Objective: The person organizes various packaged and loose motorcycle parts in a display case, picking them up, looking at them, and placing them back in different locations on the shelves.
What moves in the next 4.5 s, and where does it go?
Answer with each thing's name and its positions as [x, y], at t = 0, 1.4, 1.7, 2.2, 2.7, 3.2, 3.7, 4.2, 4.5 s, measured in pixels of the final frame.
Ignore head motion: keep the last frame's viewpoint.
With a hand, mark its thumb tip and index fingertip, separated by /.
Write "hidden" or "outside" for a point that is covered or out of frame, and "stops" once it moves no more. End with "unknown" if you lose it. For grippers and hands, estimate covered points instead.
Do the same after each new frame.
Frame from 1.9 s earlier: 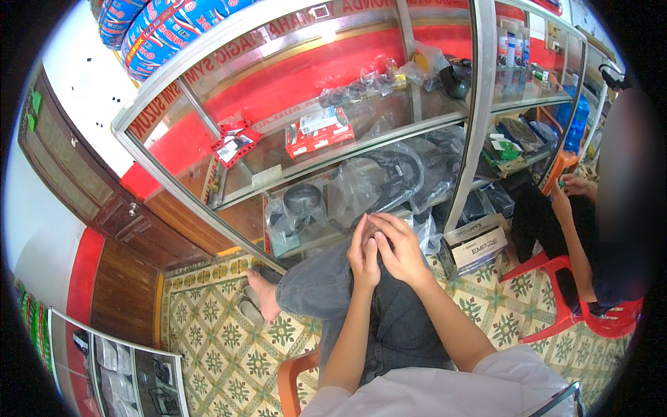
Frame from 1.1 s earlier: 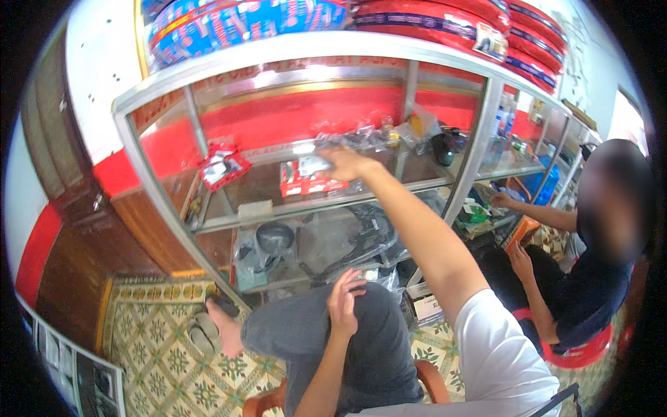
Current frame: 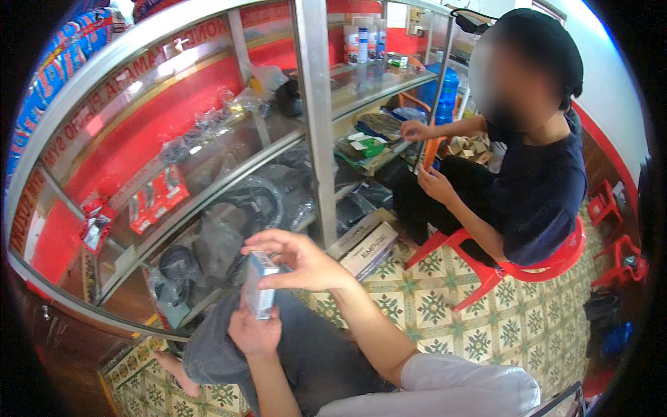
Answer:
white and blue box: [258, 285] [240, 294] [243, 295] [266, 269] [238, 139] [239, 146] stops
small part in clear plastic bag: hidden hidden hidden [258, 305] [249, 298] [230, 299] [218, 175] [211, 139] [207, 145]
left hand: [239, 306]/[247, 278] [233, 323]/[235, 286] [232, 317]/[236, 286] [250, 298]/[256, 278] [246, 303]/[241, 280] [235, 310]/[222, 293] [233, 299]/[223, 281] [247, 304]/[239, 291] [251, 305]/[240, 292]
right hand: [264, 289]/[247, 242] [231, 275]/[221, 267] [235, 274]/[221, 265] [267, 262]/[256, 229] [245, 147]/[254, 130] [231, 309]/[225, 281] [215, 166]/[224, 150] [207, 158]/[214, 136] [205, 149]/[209, 141]

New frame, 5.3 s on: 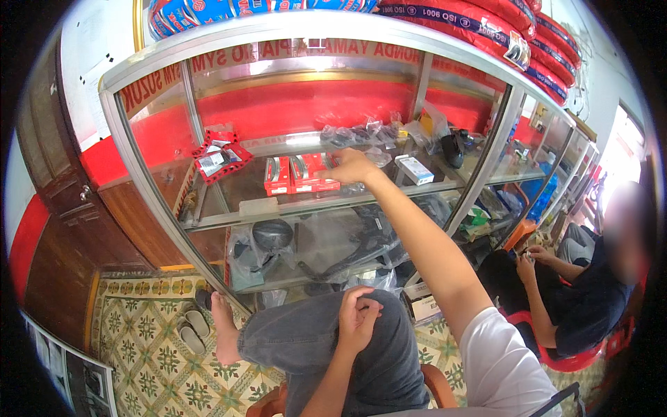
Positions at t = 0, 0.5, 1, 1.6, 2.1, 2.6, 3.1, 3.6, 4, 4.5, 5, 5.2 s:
red brake pad box: [327, 167] [370, 206] [409, 303] [417, 294] [409, 291] [410, 299] [405, 290] [405, 289] [419, 292] [425, 299] [437, 299] [447, 298]
left hand: [375, 306]/[370, 291] [362, 300]/[362, 286] [387, 313]/[386, 293] [392, 315]/[394, 291] [391, 311]/[379, 292] [394, 315]/[386, 309] [389, 315]/[375, 309] [390, 310]/[372, 305] [399, 317]/[399, 297] [388, 310]/[404, 302] [388, 313]/[402, 312] [393, 314]/[404, 312]
right hand: [317, 178]/[335, 158] [385, 221]/[362, 189] [419, 318]/[402, 282] [432, 311]/[419, 258] [407, 308]/[393, 290] [415, 303]/[407, 287] [410, 288]/[412, 248] [395, 289]/[412, 254] [402, 312]/[421, 262] [414, 322]/[431, 265] [434, 324]/[445, 262] [443, 321]/[452, 264]

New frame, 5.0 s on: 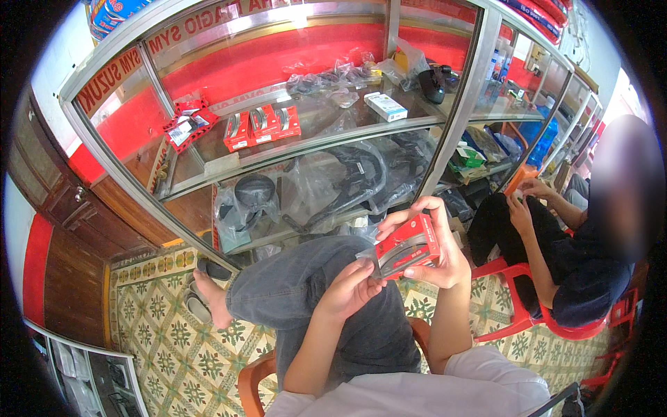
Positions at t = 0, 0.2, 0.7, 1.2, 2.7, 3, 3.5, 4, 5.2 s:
red brake pad box: [407, 246] [411, 245] [418, 233] [380, 144] [321, 104] stops
grey brake pads in plastic bag: [369, 262] [371, 262] [373, 260] [344, 239] [355, 253] [362, 265] [383, 213] [359, 105] [353, 114]
left hand: [364, 262]/[380, 261] [367, 264]/[382, 261] [362, 262]/[380, 255] [337, 249]/[348, 243] [332, 246]/[349, 243] [348, 254]/[352, 247] [341, 254]/[343, 245] [351, 258]/[353, 248] [344, 261]/[347, 250]
right hand: [402, 276]/[413, 203] [413, 274]/[422, 206] [422, 259]/[431, 192] [387, 155]/[408, 130] [367, 260]/[357, 237] [364, 282]/[342, 257] [376, 222]/[371, 204] [354, 109]/[365, 97] [264, 139]/[266, 126]

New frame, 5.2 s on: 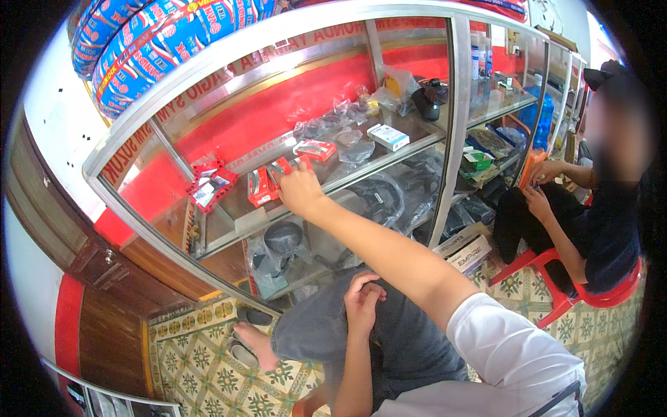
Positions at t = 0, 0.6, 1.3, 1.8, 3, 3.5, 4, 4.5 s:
red brake pad box: [279, 173] [441, 184] [366, 262] [379, 263] [369, 256] [413, 219] [325, 134] [330, 137]
grey brake pads in plastic bag: hidden hidden hidden hidden hidden [370, 271] [365, 274] [338, 229]
left hand: [377, 289]/[377, 278] [368, 295]/[357, 272] [353, 300]/[340, 293] [372, 293]/[360, 290] [382, 290]/[368, 266] [358, 283]/[365, 276] [363, 279]/[369, 275] [364, 281]/[346, 266]
right hand: [281, 191]/[280, 179] [463, 182]/[443, 163] [389, 237]/[374, 244] [377, 258]/[384, 231] [375, 267]/[387, 222] [420, 214]/[423, 200] [342, 116]/[345, 119] [347, 225]/[338, 206]

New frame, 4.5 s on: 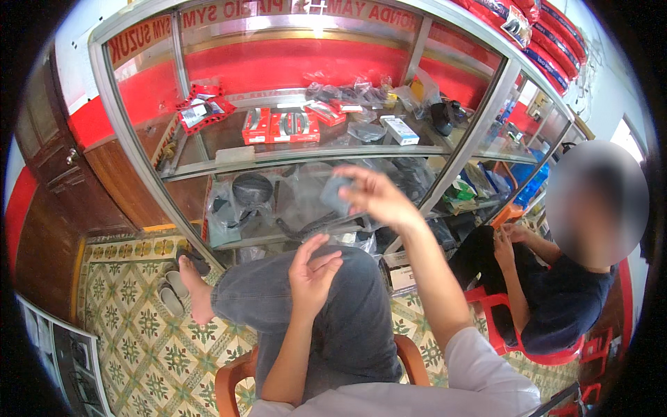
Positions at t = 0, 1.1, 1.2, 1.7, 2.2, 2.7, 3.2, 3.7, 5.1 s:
grey brake pads in plastic bag: [338, 194] [343, 134] stops
red brake pad box: [305, 126] [304, 129] [307, 121] [382, 262] [403, 259] [412, 262] [414, 261] [410, 259] [295, 103]
left hand: [337, 258]/[322, 237] [330, 261]/[325, 249] [330, 260]/[325, 248] [358, 278]/[346, 258] [373, 275]/[367, 249] [377, 280]/[376, 257] [388, 287]/[388, 266] [382, 282]/[385, 265] [309, 257]/[305, 245]
right hand: [341, 195]/[337, 174] [297, 143]/[301, 125] [307, 132]/[311, 113] [386, 235]/[384, 245] [406, 237]/[404, 236] [418, 283]/[421, 234] [436, 266]/[418, 231] [436, 254]/[417, 223] [315, 187]/[316, 162]

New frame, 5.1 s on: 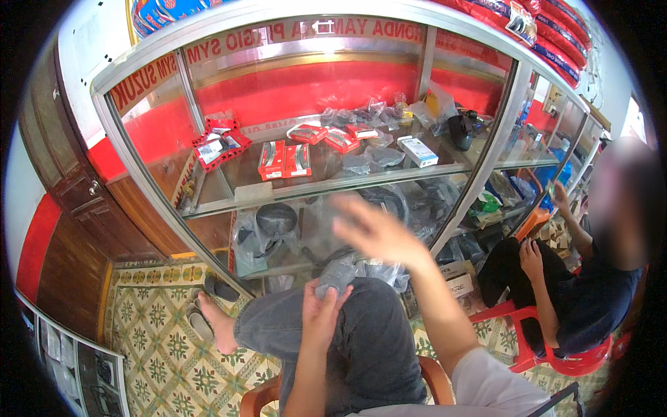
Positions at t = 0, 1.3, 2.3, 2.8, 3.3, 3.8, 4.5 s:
grey brake pads in plastic bag: [337, 277] [367, 152] [367, 152] [367, 152] hidden hidden hidden
red brake pad box: [297, 161] [296, 158] [406, 280] [395, 272] [365, 277] [411, 241] [350, 124]
left hand: [332, 289]/[328, 276] [356, 291]/[345, 277] [389, 302]/[385, 293] [390, 300]/[383, 298] [370, 305]/[376, 281] [339, 288]/[348, 274] [345, 285]/[348, 276]
right hand: [333, 223]/[333, 196] [283, 189]/[295, 162] [427, 244]/[415, 258] [416, 252]/[410, 240] [393, 285]/[406, 248] [441, 261]/[462, 222] [352, 205]/[358, 174]

